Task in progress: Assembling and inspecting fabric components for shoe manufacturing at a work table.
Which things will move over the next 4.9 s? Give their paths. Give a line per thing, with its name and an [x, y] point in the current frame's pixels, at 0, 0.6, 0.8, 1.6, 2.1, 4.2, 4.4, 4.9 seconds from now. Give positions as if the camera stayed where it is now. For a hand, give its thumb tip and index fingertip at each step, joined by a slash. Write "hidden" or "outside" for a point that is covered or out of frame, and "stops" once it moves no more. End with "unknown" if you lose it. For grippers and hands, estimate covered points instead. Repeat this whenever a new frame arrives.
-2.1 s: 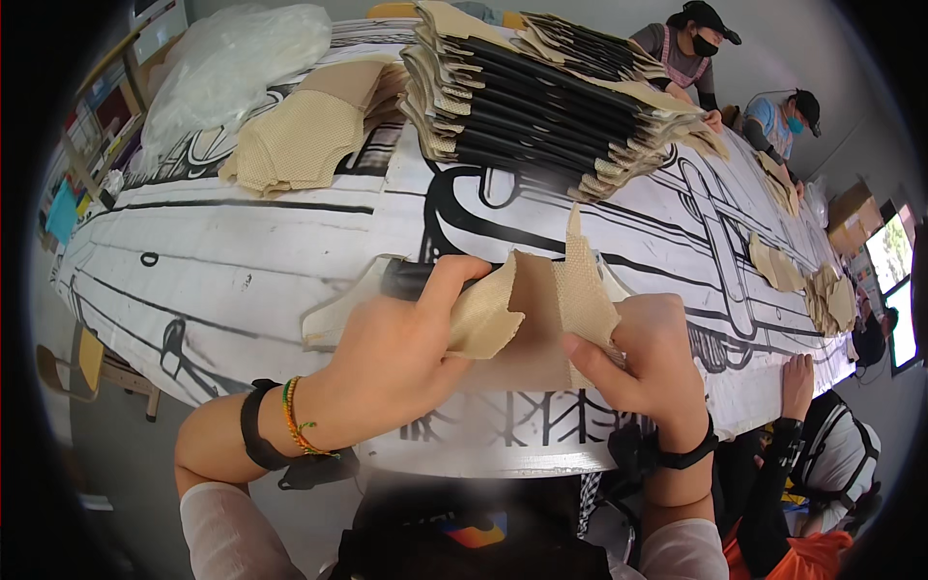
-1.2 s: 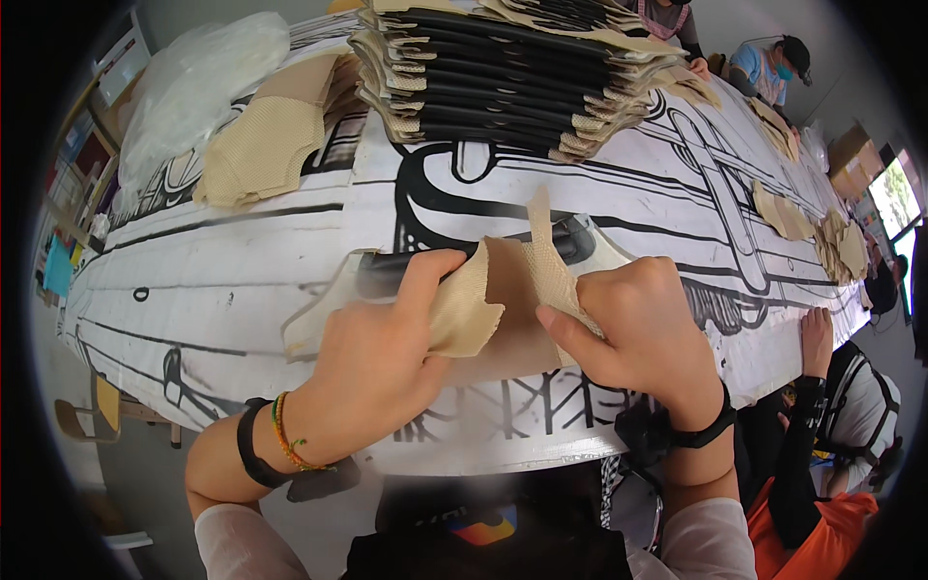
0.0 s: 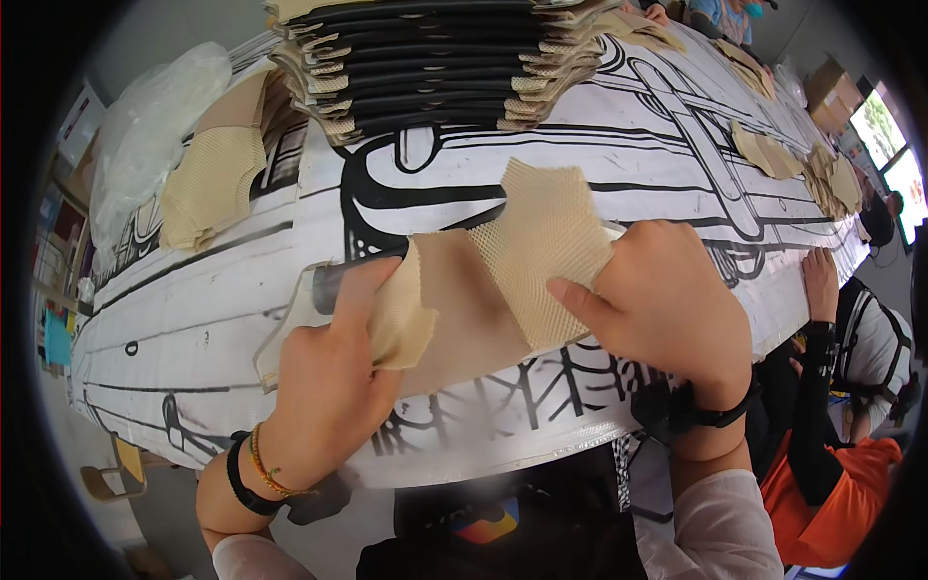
beige mesh-lined shoe upper with black padding: [461, 304] [461, 305] [459, 302] [459, 300] [436, 289] [434, 304] [431, 303] [427, 309]
left hand: [402, 344]/[390, 274] [403, 343]/[388, 271] [402, 340]/[386, 272] [407, 336]/[390, 258] [413, 340]/[385, 261] [238, 216]/[298, 176] [169, 206]/[229, 164] [268, 234]/[291, 265]
right hand: [561, 292]/[622, 299] [592, 311]/[630, 300] [585, 314]/[628, 289] [560, 319]/[621, 273] [446, 331]/[463, 324] [445, 339]/[437, 336] [448, 340]/[443, 344] [446, 344]/[438, 337]

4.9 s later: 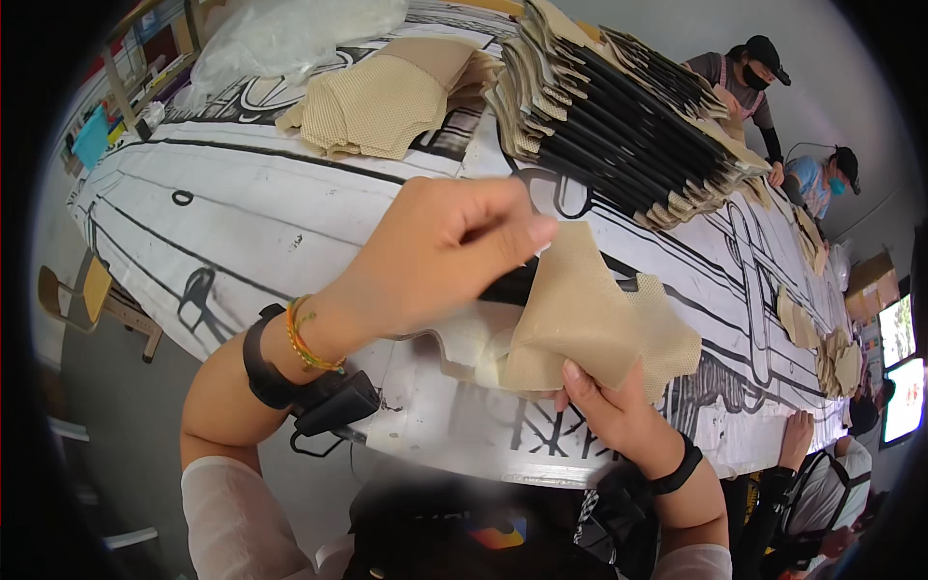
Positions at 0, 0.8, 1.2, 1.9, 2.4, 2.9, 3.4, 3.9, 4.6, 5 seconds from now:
beige mesh-lined shoe upper with black padding: [558, 331] [552, 334] [566, 336] [540, 355] [545, 365] [548, 382] [543, 371] [544, 369] [553, 370] [558, 358]
left hand: [540, 214]/[512, 243] [475, 246]/[415, 232] [442, 400]/[418, 385] [428, 352]/[421, 387] [438, 340]/[463, 352] [434, 330]/[466, 337] [438, 334]/[473, 336] [434, 336]/[469, 317] [482, 402]/[478, 396] [469, 372]/[457, 374]
right hand: [564, 364]/[552, 356] [626, 328]/[579, 321] [633, 316]/[578, 300] [605, 386]/[555, 360] [608, 408]/[547, 404] [558, 461]/[519, 436] [599, 410]/[532, 381] [585, 415]/[527, 396] [547, 400]/[511, 391] [493, 425]/[524, 395]

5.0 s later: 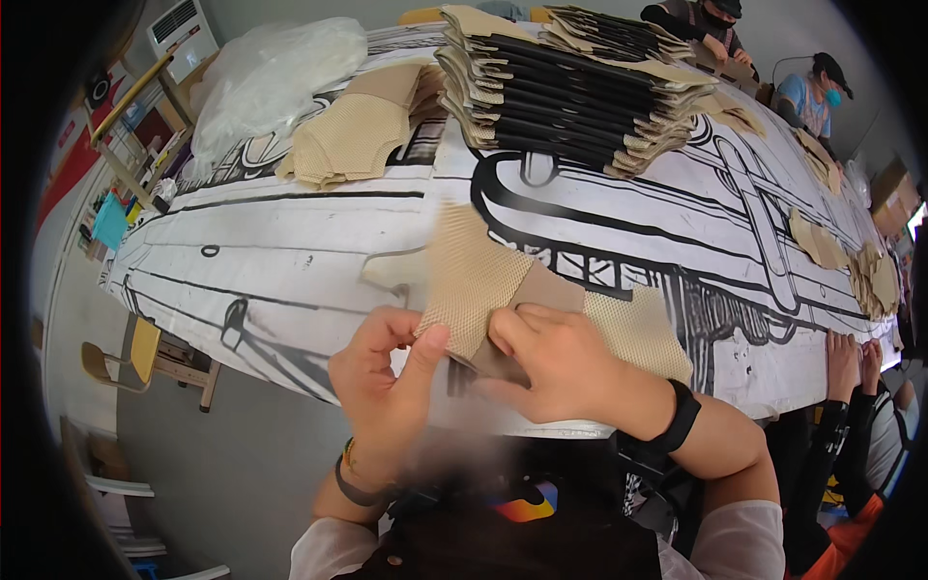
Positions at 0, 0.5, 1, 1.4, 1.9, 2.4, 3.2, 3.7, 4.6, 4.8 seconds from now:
beige mesh-lined shoe upper with black padding: [525, 307] [516, 308] [503, 307] [500, 307] [499, 306] [496, 311] [500, 309] [519, 314] stops
left hand: [437, 327]/[432, 333] [429, 319]/[426, 330] [414, 310]/[421, 318] [411, 326]/[402, 333] [404, 335]/[397, 341] [406, 337]/[394, 340] [390, 319]/[376, 307] [416, 283]/[396, 269] [370, 244]/[360, 237] [423, 348]/[421, 325]
right hand: [482, 381]/[507, 349] [484, 370]/[501, 362] [490, 378]/[488, 370] [488, 380]/[480, 370] [495, 385]/[482, 377] [490, 387]/[481, 375] [486, 402]/[447, 357] [486, 414]/[447, 358] [485, 418]/[459, 371] [544, 373]/[537, 345]

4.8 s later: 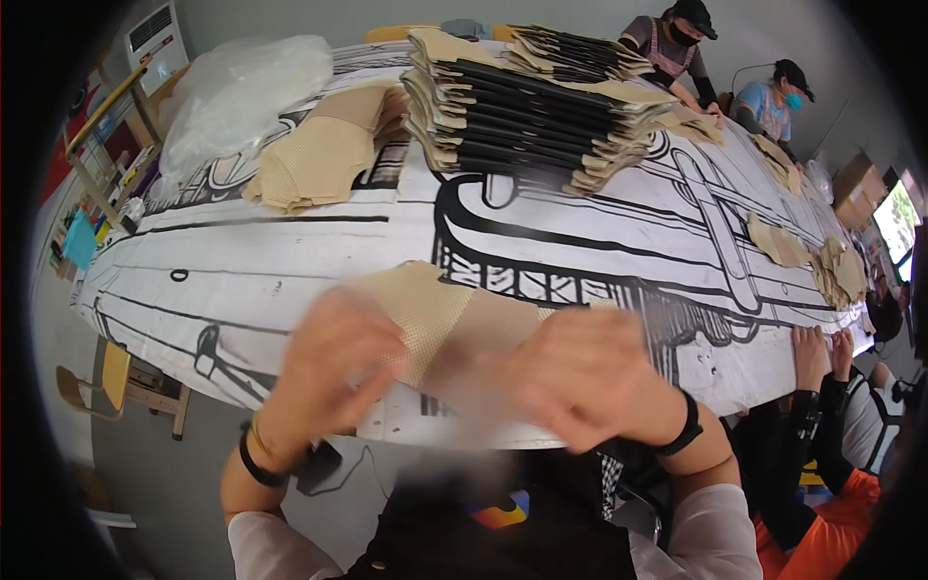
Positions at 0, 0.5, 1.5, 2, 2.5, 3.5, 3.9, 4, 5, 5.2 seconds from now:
beige mesh-lined shoe upper with black padding: [486, 336] [496, 344] [482, 363] [510, 370] [489, 353] [519, 341] [520, 342] [519, 348] [460, 384] [446, 397]
left hand: [397, 370]/[394, 347] [492, 449]/[492, 376] outside outside outside [402, 504]/[404, 497] [399, 467]/[419, 482] [390, 448]/[432, 446] [409, 464]/[414, 388] [397, 490]/[403, 433]
right hand: [516, 388]/[507, 362] [611, 284]/[612, 302] [607, 327]/[533, 313] [619, 333]/[550, 316] [638, 324]/[568, 294] [640, 306]/[604, 282] [644, 291]/[601, 289] [634, 276]/[593, 285] [514, 353]/[484, 351] [506, 394]/[483, 383]

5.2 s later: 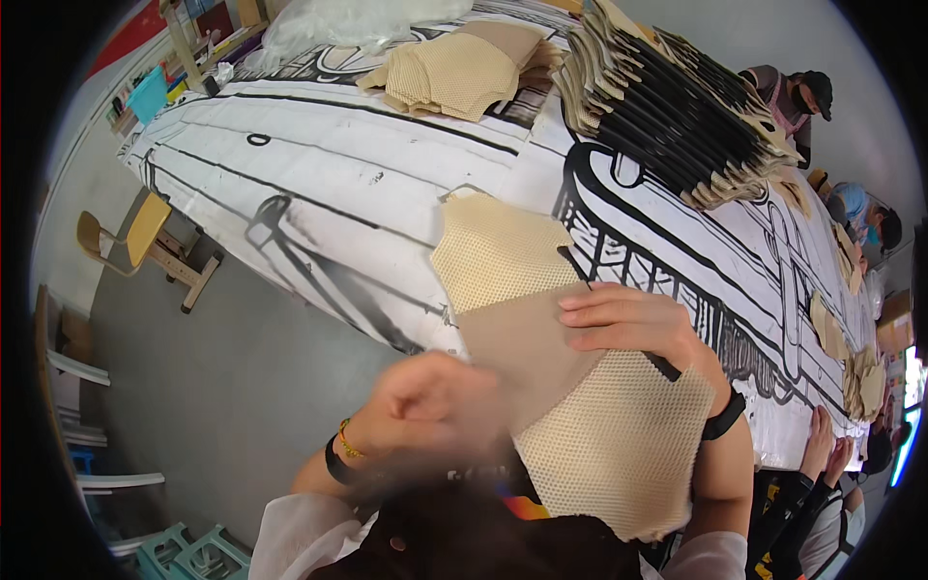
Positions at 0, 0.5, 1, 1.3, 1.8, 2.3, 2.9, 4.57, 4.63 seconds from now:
beige mesh-lined shoe upper with black padding: [539, 348] [617, 353] [624, 360] [644, 366] [629, 376] [632, 382] [636, 368] [648, 380] [645, 377]
left hand: [459, 432]/[491, 370] [449, 323]/[448, 316] [498, 318]/[482, 312] [535, 352]/[520, 342] [534, 323]/[505, 292] [554, 303]/[562, 277] [578, 283]/[569, 263] [576, 399]/[621, 338] [568, 389]/[616, 335]
right hand: [602, 364]/[582, 346] [696, 328]/[648, 323] [716, 312]/[655, 332] [730, 312]/[663, 331] [727, 329]/[656, 343] [716, 365]/[658, 349] [759, 304]/[661, 351] [774, 304]/[677, 348] [773, 304]/[680, 344]

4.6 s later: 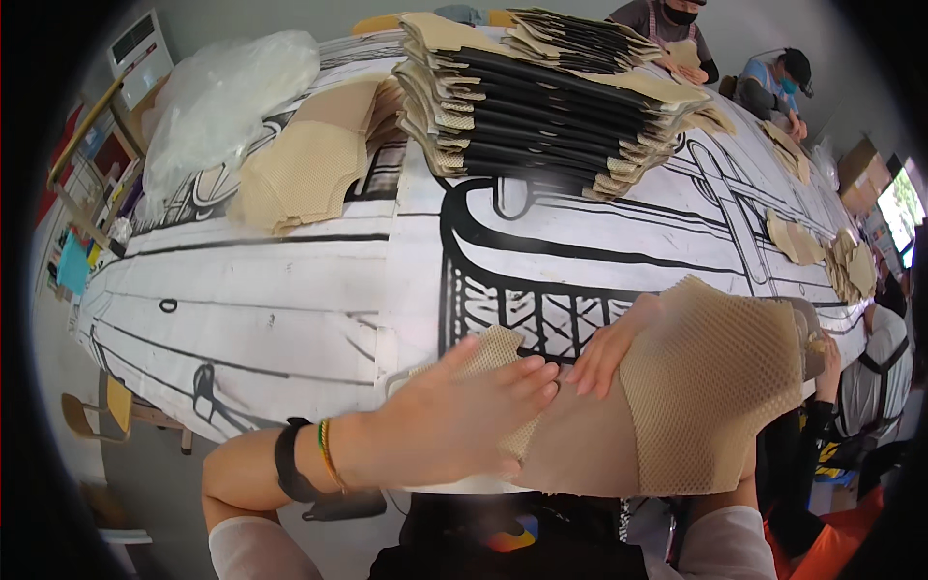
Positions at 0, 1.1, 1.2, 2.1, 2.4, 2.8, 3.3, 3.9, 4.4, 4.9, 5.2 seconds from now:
beige mesh-lined shoe upper with black padding: [587, 432] [589, 293] [589, 294] [574, 325] [531, 229] [566, 276] [602, 327] [671, 351] [354, 190] [369, 221] [415, 215]
left hand: [517, 463]/[549, 390] [509, 364]/[502, 330] [512, 366]/[506, 333] [535, 410]/[565, 350] [499, 372]/[520, 288] [513, 442]/[529, 357] [542, 491]/[568, 405] [459, 549]/[508, 511] [327, 253]/[306, 180] [333, 227]/[342, 193] [401, 229]/[389, 177]
right hand: [714, 305]/[619, 381] [677, 305]/[596, 257] [669, 313]/[592, 261] [665, 338]/[602, 268] [646, 314]/[599, 273] [591, 336]/[584, 294] [651, 249]/[638, 216] [617, 173]/[628, 140] [558, 234]/[563, 182] [477, 348]/[491, 239] [565, 287]/[586, 241]

